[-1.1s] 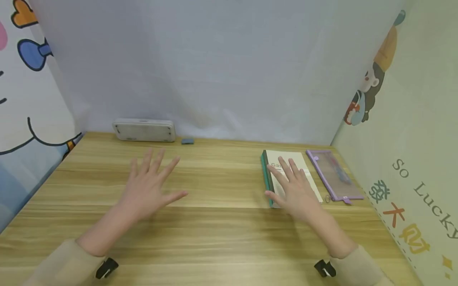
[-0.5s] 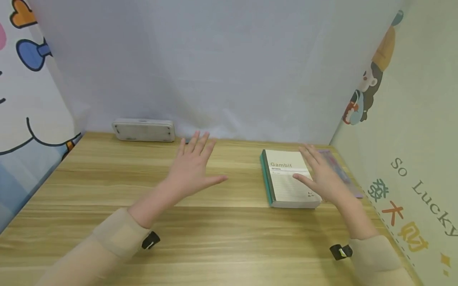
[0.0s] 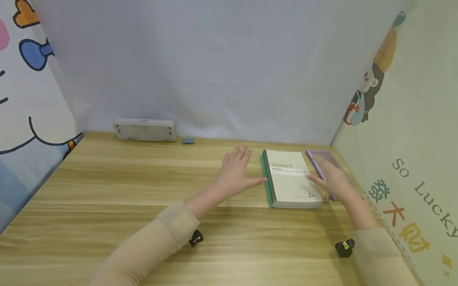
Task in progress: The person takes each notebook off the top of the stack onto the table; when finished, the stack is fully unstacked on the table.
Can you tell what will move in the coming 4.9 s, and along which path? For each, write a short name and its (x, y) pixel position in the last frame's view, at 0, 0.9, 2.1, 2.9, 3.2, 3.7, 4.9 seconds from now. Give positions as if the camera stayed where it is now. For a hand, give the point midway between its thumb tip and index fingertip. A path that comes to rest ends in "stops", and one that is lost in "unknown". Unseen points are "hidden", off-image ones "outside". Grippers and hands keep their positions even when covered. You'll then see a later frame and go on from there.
beige Gambit notebook: (292, 176) (291, 177) (285, 150) (253, 157) (245, 166) (239, 176) (238, 179)
left hand: (254, 162) (269, 177) (262, 153) (232, 157) (225, 165) (220, 175) (242, 174)
right hand: (303, 164) (299, 174) (292, 152) (264, 161) (255, 169) (249, 180) (277, 170)

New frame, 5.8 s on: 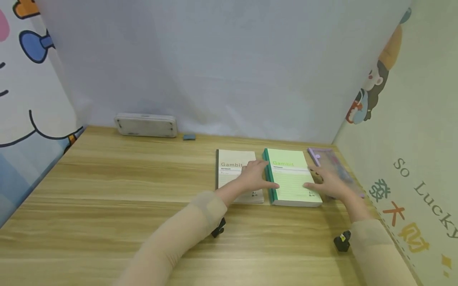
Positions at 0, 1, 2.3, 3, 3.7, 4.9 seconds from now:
green Gambit notebook: (291, 175) (293, 175) (276, 149) (244, 141) (205, 159) (189, 173)
left hand: (268, 172) (269, 176) (251, 156) (220, 143) (187, 161) (174, 171)
right hand: (299, 173) (299, 174) (288, 150) (259, 150) (222, 166) (206, 179)

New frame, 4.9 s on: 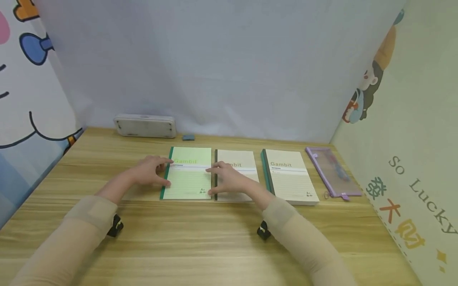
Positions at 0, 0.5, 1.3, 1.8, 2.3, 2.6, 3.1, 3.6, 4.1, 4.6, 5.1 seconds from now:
beige Gambit notebook: (290, 176) (290, 176) (290, 176) (290, 176) (290, 176) (289, 176) (290, 175) (289, 170) (285, 160) (272, 147) (251, 136)
left hand: (174, 171) (186, 161) (240, 163) (260, 172) (267, 175) (268, 176) (269, 175) (269, 166) (262, 159) (248, 148) (229, 138)
right hand: (206, 179) (224, 170) (282, 162) (296, 170) (295, 176) (294, 177) (295, 177) (296, 172) (294, 162) (283, 151) (265, 141)

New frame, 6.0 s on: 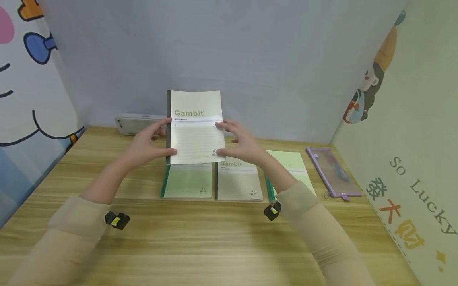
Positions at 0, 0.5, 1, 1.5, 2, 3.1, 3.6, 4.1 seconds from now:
beige Gambit notebook: (195, 127) (165, 142) (146, 155) (139, 167) stops
left hand: (176, 135) (147, 147) (133, 159) (126, 170) (127, 168) (183, 146) (222, 147) (251, 156)
right hand: (214, 138) (185, 157) (165, 167) (157, 177) (159, 177) (215, 148) (262, 151) (298, 157)

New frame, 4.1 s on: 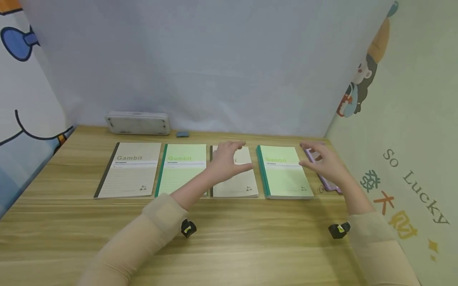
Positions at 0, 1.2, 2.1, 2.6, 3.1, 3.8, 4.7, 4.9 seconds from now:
green Gambit notebook: (283, 171) (283, 170) (284, 165) (278, 158) (263, 147) (233, 148) (182, 172) (170, 186)
left hand: (246, 153) (261, 172) (262, 163) (255, 153) (240, 144) (210, 145) (160, 164) (152, 175)
right hand: (293, 152) (291, 168) (294, 162) (287, 154) (276, 145) (251, 143) (206, 165) (194, 179)

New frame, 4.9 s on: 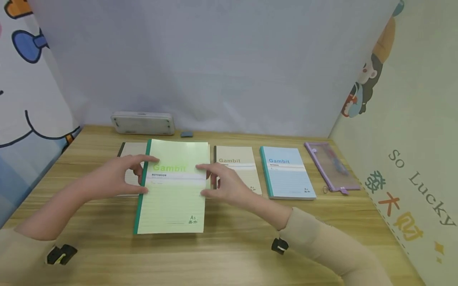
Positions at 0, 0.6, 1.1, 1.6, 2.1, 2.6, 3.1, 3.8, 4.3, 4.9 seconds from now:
green Gambit notebook: (175, 185) (146, 222) (121, 239) (110, 241) stops
left hand: (156, 175) (134, 207) (112, 221) (101, 223) (109, 215) (138, 192) (179, 176) (236, 157) (257, 161) (264, 169)
right hand: (198, 178) (171, 214) (151, 227) (139, 227) (147, 222) (176, 201) (225, 181) (281, 161) (289, 160) (292, 168)

